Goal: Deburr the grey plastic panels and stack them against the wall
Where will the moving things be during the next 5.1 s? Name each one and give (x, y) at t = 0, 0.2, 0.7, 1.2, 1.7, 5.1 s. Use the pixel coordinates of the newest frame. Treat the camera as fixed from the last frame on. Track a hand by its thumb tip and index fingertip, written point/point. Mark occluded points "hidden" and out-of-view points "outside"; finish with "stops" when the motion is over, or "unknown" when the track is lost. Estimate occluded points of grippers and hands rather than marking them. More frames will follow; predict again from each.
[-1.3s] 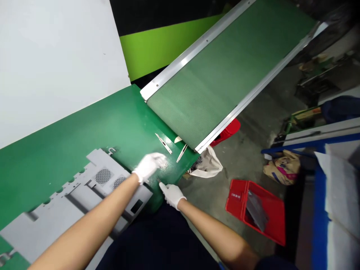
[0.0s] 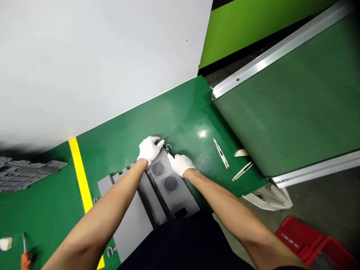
grey plastic panel: (145, 204) (146, 201) (146, 201) (146, 201) (146, 201) (159, 213)
black and red cutting pliers: (168, 152) (170, 153) (169, 155) (167, 157) (208, 190) (199, 194)
small grey plastic sprue hook: (96, 201) hidden hidden hidden hidden (196, 185)
small grey plastic sprue hook: (111, 251) (111, 251) (111, 251) hidden hidden (171, 150)
left hand: (164, 141)/(162, 141) (176, 147)/(171, 150) (174, 147)/(170, 150) unknown

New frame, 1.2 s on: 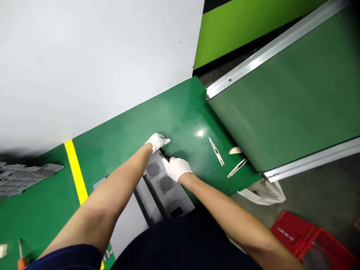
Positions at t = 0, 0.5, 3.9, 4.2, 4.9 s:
grey plastic panel: (143, 204) (143, 204) (158, 212) (193, 233) (193, 233)
black and red cutting pliers: (164, 157) (205, 187) (196, 192) (196, 191) (198, 195)
small grey plastic sprue hook: hidden hidden (193, 183) (200, 187) hidden
right hand: (165, 159)/(172, 165) (206, 184)/(203, 195) (195, 196)/(199, 199) stops

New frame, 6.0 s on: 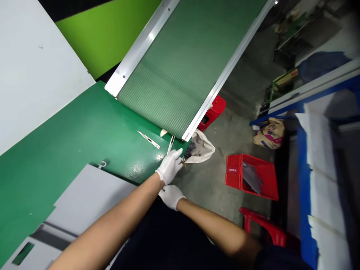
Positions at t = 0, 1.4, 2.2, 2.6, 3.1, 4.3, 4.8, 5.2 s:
grey plastic panel: (76, 221) (86, 231) (86, 231) (89, 228) (89, 228) (89, 228) outside outside
black and red cutting pliers: hidden (110, 176) (110, 174) (109, 174) (112, 174) (130, 169) stops
silver utility knife: (149, 140) (149, 140) (149, 140) (149, 140) (149, 140) (149, 140) (145, 141) (124, 180)
small grey plastic sprue hook: (102, 164) (102, 164) (102, 164) (95, 161) (86, 157) hidden hidden hidden
left hand: (182, 150)/(183, 151) (82, 170)/(87, 172) (98, 163)/(99, 164) (111, 167)/(105, 172) (82, 156)/(85, 160) (78, 163)/(71, 176) unknown
right hand: (157, 189)/(160, 195) (107, 178)/(120, 181) (105, 177)/(119, 179) (105, 177)/(118, 179) (110, 175)/(122, 177) unknown

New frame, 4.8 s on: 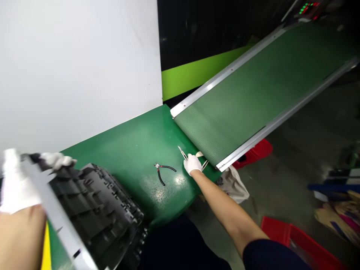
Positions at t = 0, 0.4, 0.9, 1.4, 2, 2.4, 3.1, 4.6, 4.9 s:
grey plastic panel: (90, 218) (92, 229) (96, 250) (94, 248) (91, 250) (92, 251) (84, 265) (69, 263) (69, 264)
silver utility knife: (183, 154) (165, 176) outside outside outside outside (36, 204) (41, 182) (41, 184)

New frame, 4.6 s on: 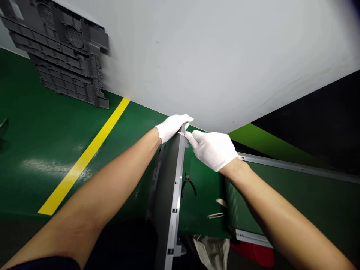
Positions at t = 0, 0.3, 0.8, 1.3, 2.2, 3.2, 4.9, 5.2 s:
grey plastic panel: (169, 195) (169, 196) (169, 196) (169, 196) (168, 192) (170, 196) (158, 227) (163, 208)
silver utility knife: (183, 134) (183, 135) (183, 136) (180, 149) (203, 156) (186, 139) (186, 177) (183, 168)
right hand: (186, 135)/(196, 144) (186, 136)/(198, 145) (186, 137)/(198, 146) (184, 148)/(198, 159) (205, 161)/(198, 164) (189, 137)/(200, 150) (160, 198)/(182, 206) (157, 184)/(174, 195)

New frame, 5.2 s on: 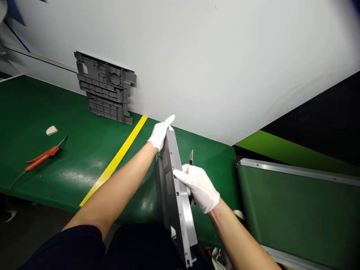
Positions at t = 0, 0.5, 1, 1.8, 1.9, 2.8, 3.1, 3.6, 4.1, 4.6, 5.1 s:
grey plastic panel: (177, 191) (178, 188) (161, 185) (166, 183) (168, 185) (168, 184) (169, 184) (168, 182) (169, 183) (165, 179) (165, 180)
silver utility knife: (191, 159) (203, 181) (179, 212) (161, 210) (160, 211) (163, 215) (163, 220) (159, 232) (173, 202) (177, 130) (170, 128)
left hand: (174, 115)/(170, 127) (184, 123)/(180, 125) (184, 126)/(178, 127) (177, 123)/(172, 125) (178, 124)/(173, 125) (179, 124)/(173, 126) (180, 124)/(173, 126) (179, 124)/(173, 125) (179, 123)/(173, 126) (174, 114)/(169, 124) (174, 116)/(168, 125)
right hand: (173, 170)/(185, 180) (208, 178)/(203, 193) (187, 216)/(201, 233) (167, 213)/(182, 233) (166, 214)/(181, 233) (171, 220)/(184, 234) (173, 223)/(184, 240) (169, 233)/(185, 250) (153, 217)/(171, 218) (180, 129)/(189, 143) (172, 127)/(183, 136)

